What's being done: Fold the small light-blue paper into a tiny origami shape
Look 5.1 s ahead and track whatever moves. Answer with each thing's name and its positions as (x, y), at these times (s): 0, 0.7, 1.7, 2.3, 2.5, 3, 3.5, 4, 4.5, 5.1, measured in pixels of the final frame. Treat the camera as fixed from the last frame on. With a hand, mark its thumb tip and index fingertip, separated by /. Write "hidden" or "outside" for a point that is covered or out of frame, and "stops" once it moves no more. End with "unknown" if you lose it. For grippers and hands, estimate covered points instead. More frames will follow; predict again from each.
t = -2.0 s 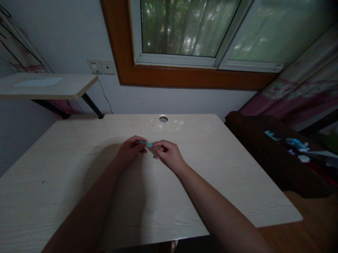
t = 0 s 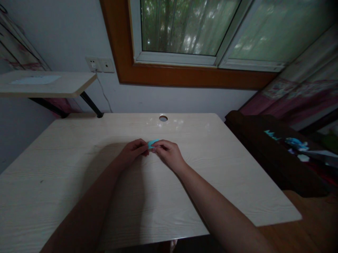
right hand: (153, 149)/(152, 146) (154, 147)/(153, 145) (155, 146)/(152, 147) (155, 146)/(157, 140) (154, 147)/(153, 144) (156, 145)/(154, 147) (155, 146)/(153, 148) (156, 145)/(153, 147) (155, 145)/(154, 145) (154, 145)/(154, 144)

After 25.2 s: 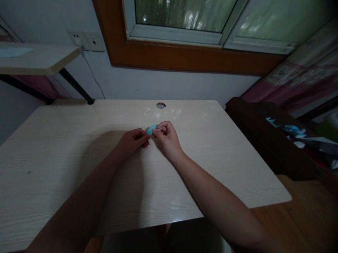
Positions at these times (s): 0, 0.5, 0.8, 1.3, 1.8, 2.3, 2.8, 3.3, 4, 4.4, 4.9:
left hand: (150, 136)/(148, 141) (149, 135)/(147, 137) (145, 130)/(144, 132) (145, 129)/(143, 129) (144, 129)/(142, 131) (145, 131)/(143, 134) (147, 133)/(145, 133) (146, 133)/(143, 135) (144, 131)/(143, 134) (147, 133)/(144, 135) (145, 134)/(144, 137)
right hand: (154, 130)/(159, 128) (155, 128)/(161, 124) (154, 129)/(161, 120) (152, 130)/(154, 126) (151, 131)/(153, 127) stops

